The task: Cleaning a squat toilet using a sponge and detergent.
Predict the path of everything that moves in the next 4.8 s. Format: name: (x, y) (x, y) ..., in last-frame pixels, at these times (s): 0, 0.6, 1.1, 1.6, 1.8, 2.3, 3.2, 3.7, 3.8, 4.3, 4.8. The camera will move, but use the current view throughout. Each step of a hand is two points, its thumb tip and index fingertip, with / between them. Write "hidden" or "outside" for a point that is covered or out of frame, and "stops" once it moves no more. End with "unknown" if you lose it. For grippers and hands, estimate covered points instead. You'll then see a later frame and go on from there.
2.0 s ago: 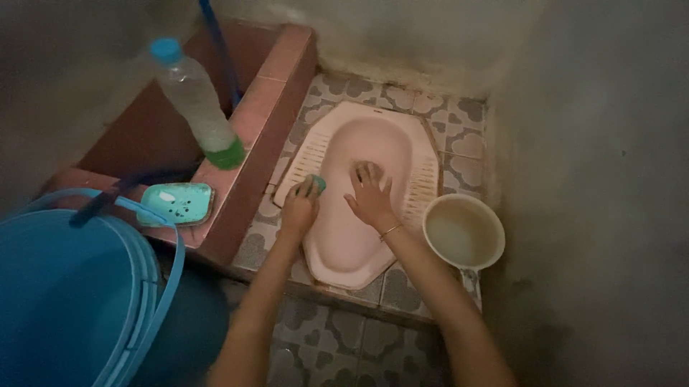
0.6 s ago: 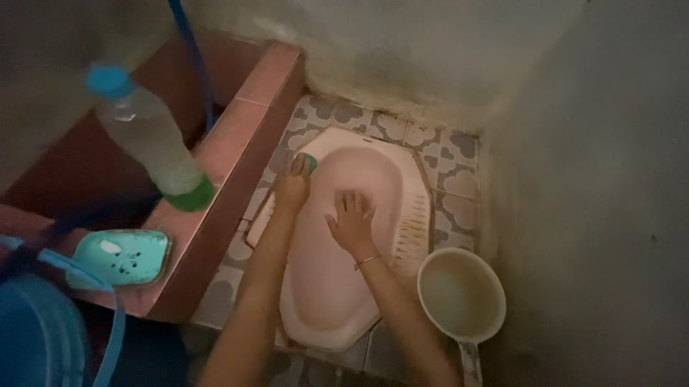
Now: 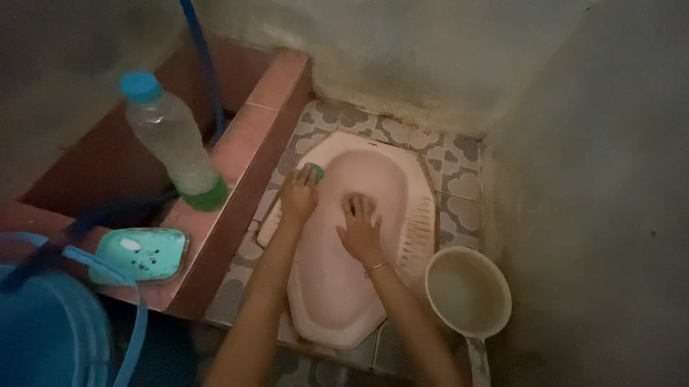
green scrubbing sponge: (313, 173) (274, 243) (277, 246) (291, 221) (292, 210) (299, 186) (286, 216) (277, 238) (276, 239) (269, 225) (282, 203)
left hand: (315, 186)/(311, 169) (274, 259)/(270, 237) (279, 261)/(276, 243) (294, 237)/(290, 217) (294, 224)/(291, 206) (301, 200)/(296, 182) (288, 231)/(281, 212) (278, 256)/(274, 235) (277, 255)/(273, 236) (272, 241)/(266, 226) (281, 220)/(277, 198)
right hand: (338, 227)/(347, 199) (344, 247)/(354, 218) (328, 252)/(336, 221) (329, 247)/(338, 219) (329, 243)/(339, 216) (332, 234)/(342, 210) (333, 248)/(342, 222) (332, 251)/(340, 223) (329, 254)/(336, 224) (321, 254)/(327, 224) (319, 245)/(326, 217)

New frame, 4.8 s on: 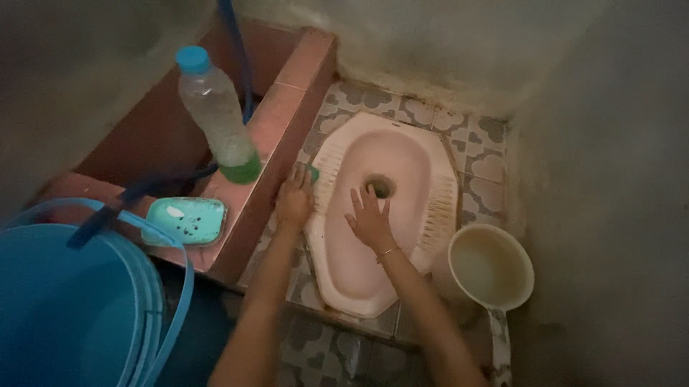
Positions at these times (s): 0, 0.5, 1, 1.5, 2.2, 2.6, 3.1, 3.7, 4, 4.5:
green scrubbing sponge: (310, 175) (317, 162) (319, 177) (320, 218) (326, 192) (328, 171) (336, 153) (328, 183) (321, 211) (321, 219)
left hand: (310, 192)/(306, 170) (317, 172)/(313, 156) (320, 192)/(316, 174) (317, 235)/(320, 215) (327, 206)/(325, 187) (330, 185)/(327, 166) (337, 164)/(334, 148) (329, 196)/(326, 179) (318, 227)/(319, 208) (317, 234)/(321, 217)
right hand: (346, 216)/(352, 190) (346, 210)/(353, 185) (345, 221)/(351, 193) (352, 238)/(356, 209) (360, 234)/(369, 208) (354, 212)/(367, 188) (357, 206)/(369, 180) (353, 219)/(363, 195) (348, 231)/(359, 207) (345, 232)/(354, 207)

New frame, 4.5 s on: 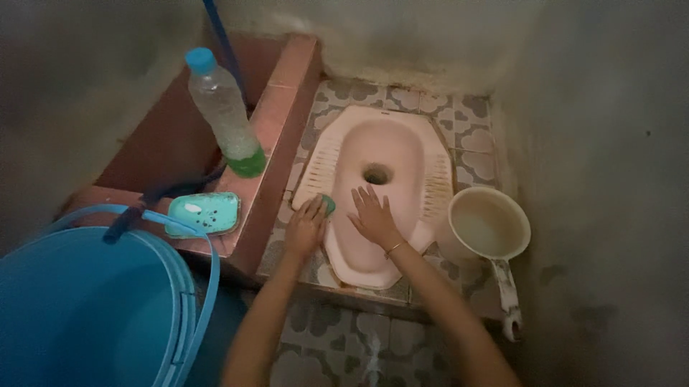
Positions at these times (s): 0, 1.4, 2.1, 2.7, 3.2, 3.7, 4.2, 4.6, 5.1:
green scrubbing sponge: (325, 204) (324, 144) (322, 149) (317, 184) (319, 192) (320, 175) (323, 159) (329, 137) (329, 134)
left hand: (323, 219)/(324, 203) (326, 157)/(322, 136) (323, 160)/(320, 142) (318, 197)/(313, 178) (320, 206)/(316, 186) (320, 188)/(315, 168) (322, 172)/(319, 151) (330, 148)/(328, 130) (328, 146)/(326, 126)
right hand: (350, 215)/(355, 190) (336, 160)/(334, 142) (342, 170)/(332, 144) (342, 207)/(325, 179) (346, 211)/(327, 186) (344, 199)/(326, 173) (345, 181)/(330, 154) (352, 161)/(340, 140) (345, 155)/(342, 131)

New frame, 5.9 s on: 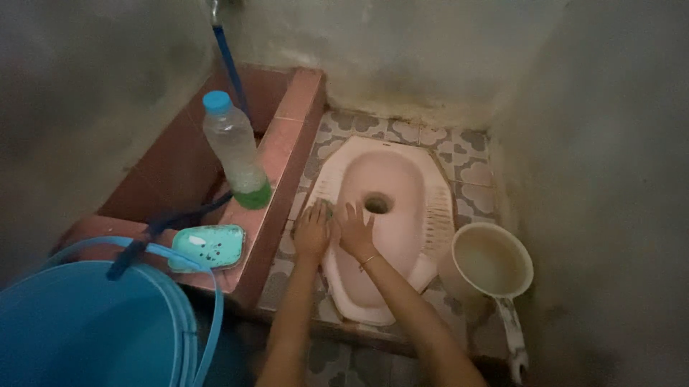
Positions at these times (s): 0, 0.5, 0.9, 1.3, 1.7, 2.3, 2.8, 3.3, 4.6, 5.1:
green scrubbing sponge: (324, 210) (323, 222) (327, 213) (327, 201) (328, 190) (329, 178) (330, 182) (325, 198) (322, 211) (332, 209)
left hand: (328, 224)/(322, 203) (328, 234)/(321, 215) (327, 226)/(322, 208) (329, 211)/(323, 195) (330, 201)/(324, 183) (333, 187)/(326, 169) (334, 192)/(326, 174) (329, 209)/(322, 192) (327, 221)/(317, 205) (334, 221)/(333, 206)
right hand: (346, 238)/(337, 211) (344, 249)/(333, 220) (346, 240)/(336, 215) (343, 231)/(334, 198) (345, 211)/(335, 184) (340, 193)/(336, 170) (343, 201)/(336, 175) (334, 215)/(331, 189) (334, 227)/(327, 203) (356, 232)/(342, 205)

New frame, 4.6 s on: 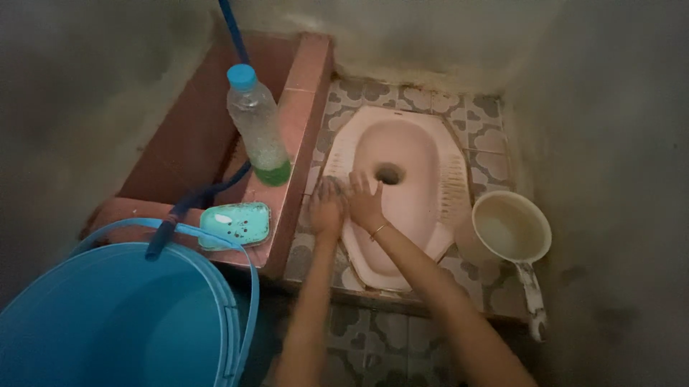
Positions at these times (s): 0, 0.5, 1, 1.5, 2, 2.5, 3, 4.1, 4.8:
green scrubbing sponge: (335, 187) (345, 185) (346, 202) (335, 201) (343, 188) (339, 185) (339, 187) (349, 188) (356, 150)
left hand: (341, 198)/(330, 181) (348, 197)/(346, 182) (338, 215)/(342, 198) (330, 215)/(327, 195) (335, 203)/(334, 184) (331, 203)/(330, 179) (328, 201)/(330, 183) (355, 204)/(345, 191) (364, 163)/(365, 146)
right hand: (348, 203)/(340, 180) (369, 207)/(355, 181) (371, 228)/(359, 202) (357, 224)/(348, 202) (359, 210)/(353, 191) (360, 212)/(351, 190) (357, 207)/(351, 189) (391, 207)/(383, 184) (390, 193)/(394, 171)

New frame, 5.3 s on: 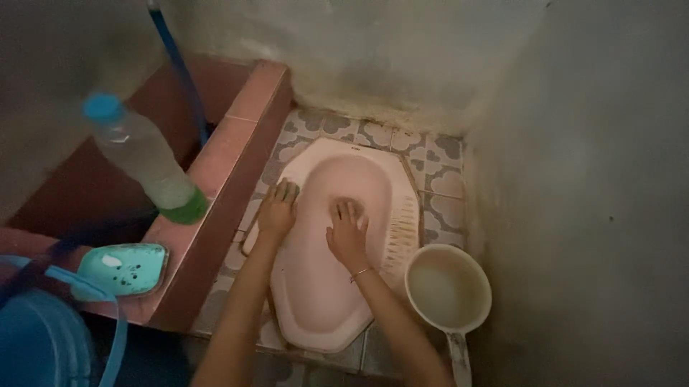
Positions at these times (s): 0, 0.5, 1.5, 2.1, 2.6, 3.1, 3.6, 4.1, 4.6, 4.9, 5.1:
green scrubbing sponge: (286, 191) (273, 221) (285, 203) (288, 187) (284, 206) (276, 233) (273, 220) (287, 199) (291, 175) (286, 184) (283, 201)
left hand: (294, 202)/(294, 183) (281, 231)/(276, 211) (290, 213)/(286, 193) (296, 199)/(291, 178) (288, 217)/(284, 198) (283, 247)/(278, 224) (282, 226)/(275, 209) (292, 209)/(287, 190) (300, 187)/(293, 166) (294, 197)/(288, 176) (292, 211)/(287, 190)

